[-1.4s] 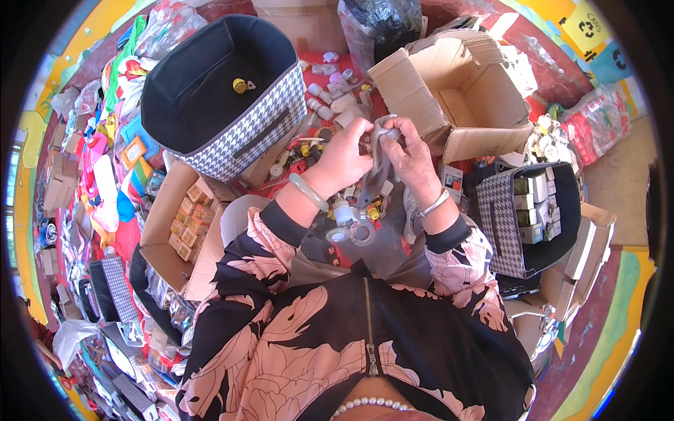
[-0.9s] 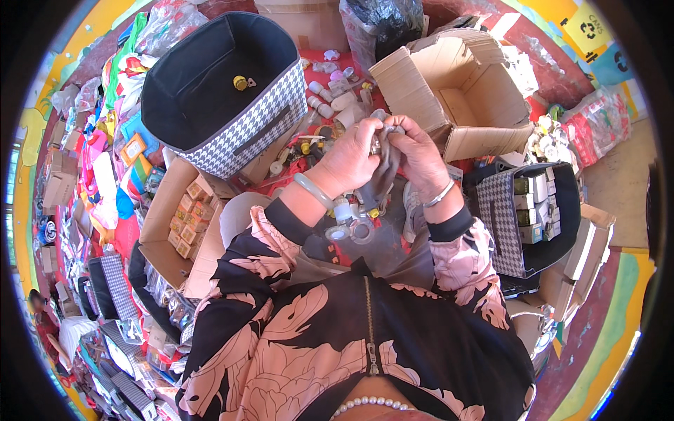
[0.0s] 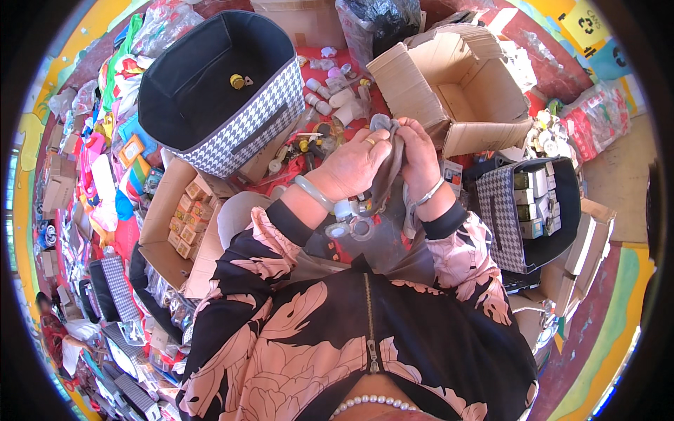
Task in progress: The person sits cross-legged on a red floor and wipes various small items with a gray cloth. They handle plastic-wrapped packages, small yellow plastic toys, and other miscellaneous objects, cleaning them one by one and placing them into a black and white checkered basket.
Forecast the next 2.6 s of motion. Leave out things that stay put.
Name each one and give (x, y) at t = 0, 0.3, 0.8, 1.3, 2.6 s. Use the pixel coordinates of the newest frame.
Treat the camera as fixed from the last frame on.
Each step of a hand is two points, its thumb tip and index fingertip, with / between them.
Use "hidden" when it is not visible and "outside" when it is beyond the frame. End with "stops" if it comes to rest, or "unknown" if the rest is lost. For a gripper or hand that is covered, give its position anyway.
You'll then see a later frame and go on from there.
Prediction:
gray cloth: (388, 163) (396, 141) (374, 142) (378, 133) (399, 148)
left hand: (377, 163)/(387, 147) (376, 143)/(373, 120) (375, 139)/(376, 129) (370, 141)/(370, 122) (372, 133)/(367, 117)
right hand: (398, 128)/(397, 120) (423, 117)/(422, 105) (381, 128)/(375, 119) (386, 134)/(376, 110) (428, 109)/(419, 105)

